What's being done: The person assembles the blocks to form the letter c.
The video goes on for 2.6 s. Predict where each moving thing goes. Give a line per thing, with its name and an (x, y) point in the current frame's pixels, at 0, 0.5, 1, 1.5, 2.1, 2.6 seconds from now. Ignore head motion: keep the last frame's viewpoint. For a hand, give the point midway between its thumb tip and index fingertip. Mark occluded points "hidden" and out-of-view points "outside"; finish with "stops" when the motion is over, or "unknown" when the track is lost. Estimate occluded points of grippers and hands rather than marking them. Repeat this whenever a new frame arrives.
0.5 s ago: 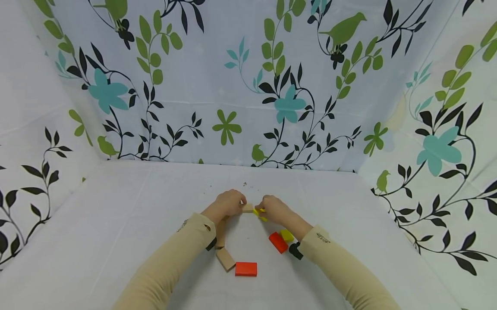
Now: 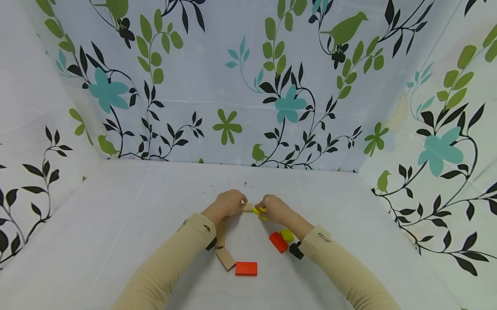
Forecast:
red block: (278, 242) (278, 242) (279, 243) (277, 246) (276, 252) (270, 260)
left hand: (241, 206) (229, 213) (242, 271) stops
right hand: (254, 212) (263, 222) (270, 238) (270, 245) (267, 254) (262, 263)

